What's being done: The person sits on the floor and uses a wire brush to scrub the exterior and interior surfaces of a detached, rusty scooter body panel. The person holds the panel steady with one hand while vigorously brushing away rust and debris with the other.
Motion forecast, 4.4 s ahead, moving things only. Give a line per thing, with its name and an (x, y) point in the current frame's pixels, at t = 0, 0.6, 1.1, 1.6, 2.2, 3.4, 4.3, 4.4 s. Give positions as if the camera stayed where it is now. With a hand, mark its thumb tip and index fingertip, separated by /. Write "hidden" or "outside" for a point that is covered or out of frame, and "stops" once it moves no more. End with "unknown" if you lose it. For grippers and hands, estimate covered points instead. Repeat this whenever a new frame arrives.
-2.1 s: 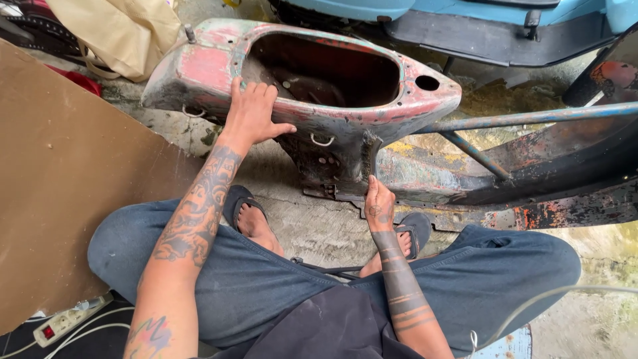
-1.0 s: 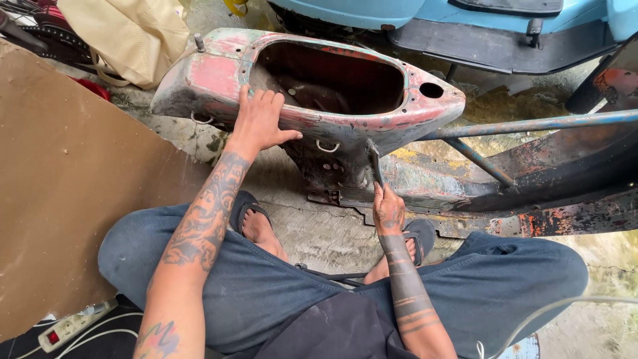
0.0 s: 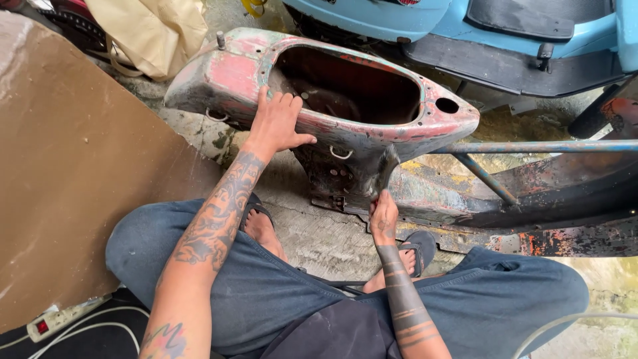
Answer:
wire brush with red handle: (384, 182) (382, 170) (384, 183) (385, 176) (373, 234) (379, 171) (370, 186) (378, 174)
left hand: (312, 140)/(295, 112) (312, 139)/(295, 111) (317, 138)/(297, 105) (312, 141)/(295, 111) (332, 140)/(312, 108) (293, 128)/(275, 111) (298, 122)/(276, 110) (298, 125)/(278, 112)
right hand: (385, 192)/(372, 207) (383, 180)/(371, 192) (386, 191)/(376, 203) (383, 187)/(374, 190) (377, 236)/(371, 261) (384, 179)/(359, 185) (369, 193)/(355, 207) (380, 179)/(361, 196)

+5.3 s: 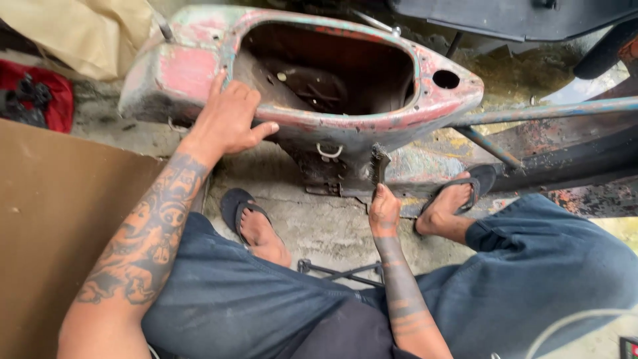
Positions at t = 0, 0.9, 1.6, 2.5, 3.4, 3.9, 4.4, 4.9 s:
wire brush with red handle: (380, 177) (383, 178) (451, 178) (419, 175) (365, 162) (371, 150) (444, 191) (386, 210)
left hand: (278, 129)/(253, 110) (278, 125)/(252, 112) (301, 134)/(276, 108) (304, 135)/(283, 105) (284, 132)/(266, 108) (289, 127)/(271, 104) (300, 137)/(277, 105) (360, 153)/(320, 117)
right hand: (385, 186)/(376, 198) (387, 186)/(384, 204) (457, 183)/(422, 188) (425, 180)/(397, 191) (369, 171)/(379, 187) (375, 160)/(399, 173) (451, 201)/(449, 214) (391, 218)/(387, 236)

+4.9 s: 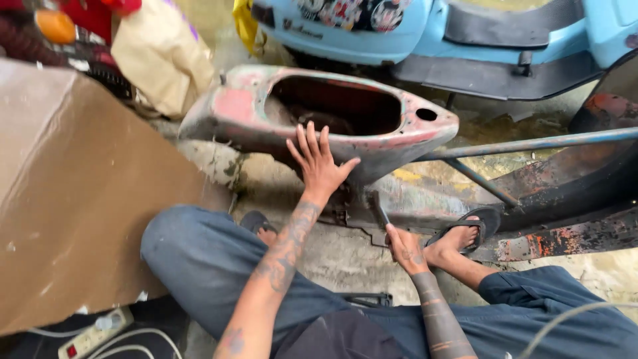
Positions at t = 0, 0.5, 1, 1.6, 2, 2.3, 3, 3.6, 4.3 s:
wire brush with red handle: (384, 220) (390, 218) (376, 187) (365, 153) (366, 152) (340, 155) (339, 163) (345, 150) (333, 158)
left hand: (358, 162)/(325, 128) (290, 149)/(286, 127) (269, 135)/(275, 119) stops
right hand: (388, 227)/(385, 246) (395, 226)/(391, 238) (377, 195)/(377, 197) (358, 166)/(354, 167) (360, 164)/(362, 167) (340, 168)/(343, 170) (340, 171)/(346, 175) (340, 164)/(346, 164) (335, 170)/(339, 173)

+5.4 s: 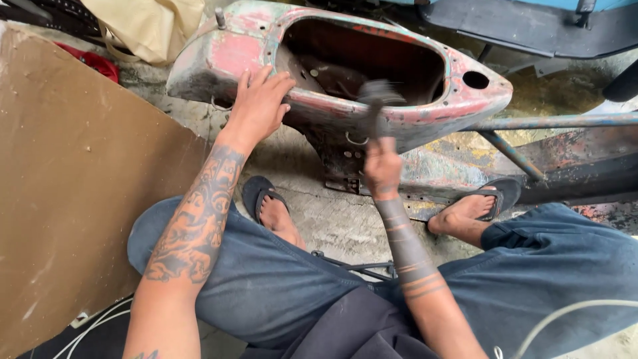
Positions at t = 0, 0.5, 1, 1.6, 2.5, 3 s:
wire brush with red handle: (379, 125) (360, 140) (382, 129) (383, 132) (390, 166) (414, 214)
left hand: (287, 106)/(292, 85) (288, 110)/(292, 87) (288, 108)/(292, 87) (290, 108)/(293, 86) (290, 107)/(294, 84) (384, 156)/(357, 119)
right hand: (371, 142)/(372, 144) (360, 149)/(364, 153) (386, 140)/(386, 144) (388, 146)/(392, 152) (387, 178)/(392, 180) (411, 223)/(412, 233)

